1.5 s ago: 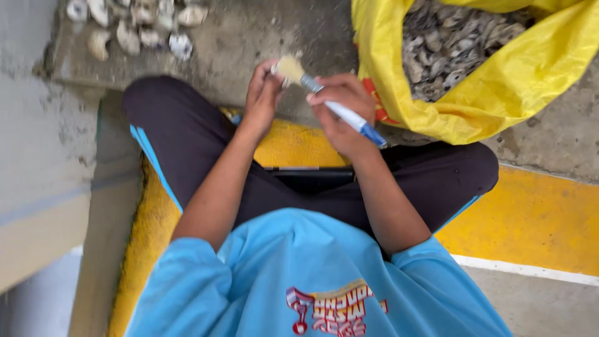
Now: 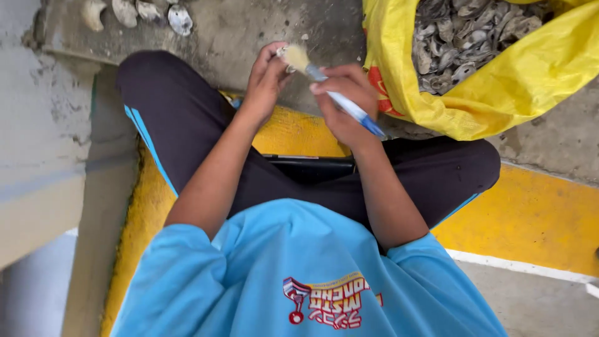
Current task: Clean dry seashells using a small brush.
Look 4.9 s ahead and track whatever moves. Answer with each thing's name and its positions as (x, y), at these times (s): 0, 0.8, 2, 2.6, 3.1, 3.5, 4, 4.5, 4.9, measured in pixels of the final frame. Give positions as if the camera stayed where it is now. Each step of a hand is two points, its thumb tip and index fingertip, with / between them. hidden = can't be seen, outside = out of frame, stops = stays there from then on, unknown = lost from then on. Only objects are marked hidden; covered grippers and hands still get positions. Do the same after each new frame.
small brush with white and blue handle: (334, 93) (321, 96) (338, 88) (331, 93) (332, 97) (332, 94) (331, 89) (335, 85) (327, 89)
left hand: (281, 59)/(287, 47) (262, 57)/(270, 49) (280, 59)/(287, 49) (280, 62)/(284, 50) (279, 66)/(288, 54) (276, 61)/(281, 49) (280, 61)/(283, 51) (279, 51)/(289, 43) (270, 52)/(282, 43)
right hand: (318, 88)/(322, 91) (311, 95)/(308, 91) (313, 88)/(314, 82) (314, 97)/(310, 92) (317, 100)/(316, 100) (323, 90)/(319, 86) (314, 96)/(311, 94) (322, 82)/(324, 79) (320, 87)/(316, 83)

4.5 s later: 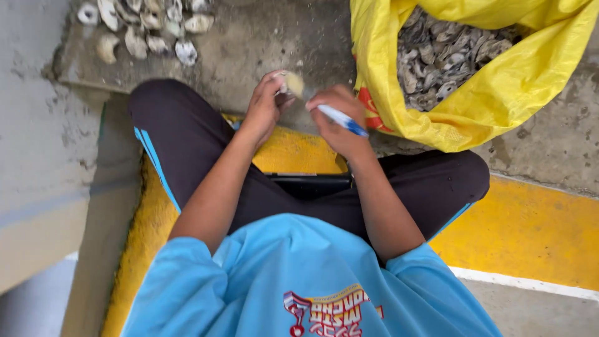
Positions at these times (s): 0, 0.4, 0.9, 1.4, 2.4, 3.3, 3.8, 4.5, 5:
small white oyster shell: (284, 84) (279, 86) (279, 90) (275, 89) (273, 85) (290, 86) (304, 106) (297, 113) (293, 104)
small brush with white and blue handle: (327, 109) (320, 112) (321, 114) (309, 117) (322, 117) (325, 112) (341, 111) (345, 110) (340, 113)
left hand: (277, 80)/(286, 74) (269, 81)/(279, 74) (268, 84)/(280, 82) (265, 84)/(278, 77) (255, 84)/(269, 77) (276, 87)/(284, 86) (305, 121)/(305, 87) (299, 134)/(301, 89) (291, 128)/(302, 84)
right hand: (315, 106)/(316, 103) (313, 111)/(310, 107) (305, 116)/(302, 113) (302, 117)/(298, 112) (314, 115)/(312, 110) (308, 115)/(308, 111) (323, 111)/(327, 108) (329, 105)/(326, 97) (324, 113)/(320, 106)

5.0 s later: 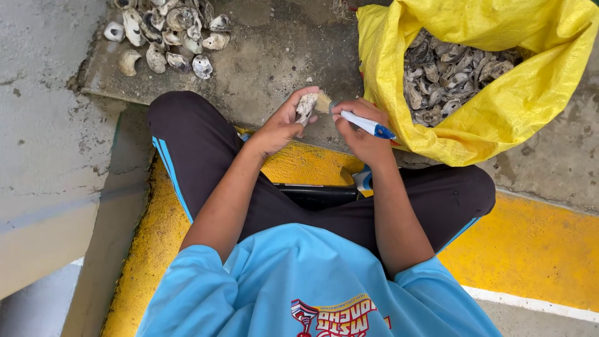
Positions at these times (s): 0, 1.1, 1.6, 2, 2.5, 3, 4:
small brush with white and blue handle: (354, 118) (342, 124) (342, 120) (336, 127) (335, 128) (344, 123) (343, 118)
left hand: (303, 132)/(316, 89) (301, 123)/(313, 75) (305, 128)/(317, 84) (304, 129)/(312, 80) (301, 123)/(307, 76) (313, 121)/(314, 78) (286, 86)/(305, 88)
right hand: (338, 117)/(335, 110) (329, 126)/(327, 118) (329, 119)/(327, 115) (331, 120)/(328, 117) (318, 133)/(315, 127) (332, 117)/(330, 113) (329, 119)/(323, 116)

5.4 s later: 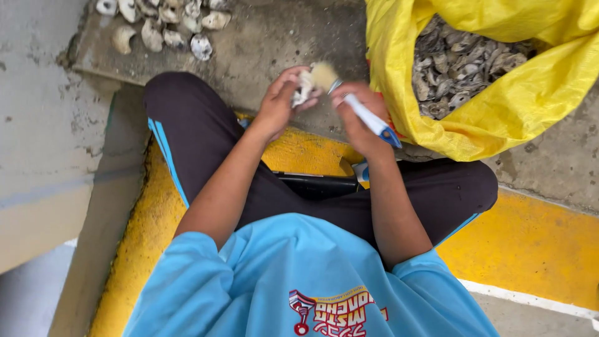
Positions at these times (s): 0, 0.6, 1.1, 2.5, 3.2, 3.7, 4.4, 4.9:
small white oyster shell: (303, 89) (292, 85) (302, 86) (292, 91) (291, 90) (292, 86) (292, 83) (285, 87)
small brush with white and blue handle: (357, 106) (333, 128) (341, 119) (338, 117) (338, 117) (315, 142) (313, 144) (331, 120)
left hand: (294, 77)/(307, 69) (283, 75)/(300, 67) (291, 76)/(302, 72) (279, 73)/(294, 75) (278, 74)/(291, 73) (279, 71)/(292, 68) (279, 66)/(293, 66) (272, 70)/(287, 70)
right hand: (328, 113)/(327, 108) (315, 134)/(311, 129) (323, 111)/(323, 106) (314, 115)/(311, 110) (315, 118)/(310, 113) (311, 124)/(308, 118) (305, 127)/(301, 123) (308, 118)/(306, 114)

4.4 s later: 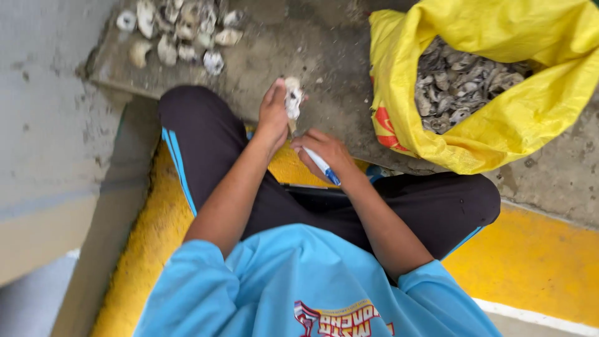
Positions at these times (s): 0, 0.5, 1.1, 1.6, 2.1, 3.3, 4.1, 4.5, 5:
small white oyster shell: (293, 97) (287, 101) (286, 100) (294, 104) (298, 100) (301, 98) (303, 108) (291, 118) (294, 114)
small brush with white and blue handle: (314, 155) (330, 132) (309, 159) (339, 132) (327, 145) (343, 127) (343, 130) (318, 153) (320, 151)
left hand: (281, 82)/(294, 81) (274, 85)/(288, 86) (273, 85)/(287, 85) (282, 87)/(293, 90) (290, 88)/(293, 80) stops
right hand: (306, 140)/(302, 136) (309, 131)/(307, 127) (301, 150)/(296, 147) (318, 133)/(314, 128) (313, 134)/(312, 130) (319, 126)/(317, 121) (324, 130)/(324, 125) (304, 151)/(305, 143) (299, 150)/(297, 146)

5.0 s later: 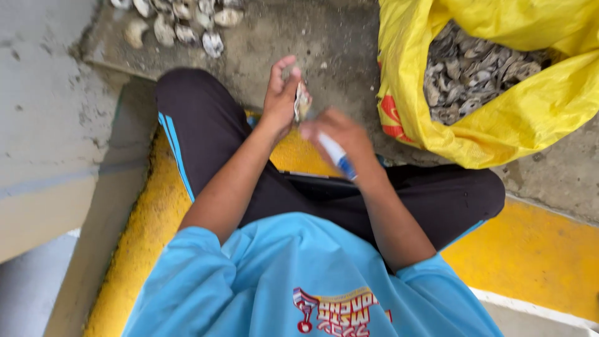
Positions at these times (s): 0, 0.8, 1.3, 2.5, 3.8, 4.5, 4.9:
small white oyster shell: (300, 101) (298, 101) (300, 101) (303, 96) (311, 108) (310, 96) (311, 100)
small brush with white and blue handle: (327, 141) (336, 123) (320, 154) (340, 121) (343, 125) (340, 125) (337, 142)
left hand: (298, 71)/(295, 60) (296, 71)/(294, 59) (298, 72)/(297, 60) (303, 64)/(304, 57) (300, 79)/(320, 54) stops
right hand: (305, 140)/(303, 135) (318, 130)/(314, 125) (306, 150)/(307, 146) (320, 129)/(318, 125) (322, 134)/(319, 130) (319, 123)/(322, 116) (324, 137)/(322, 133)

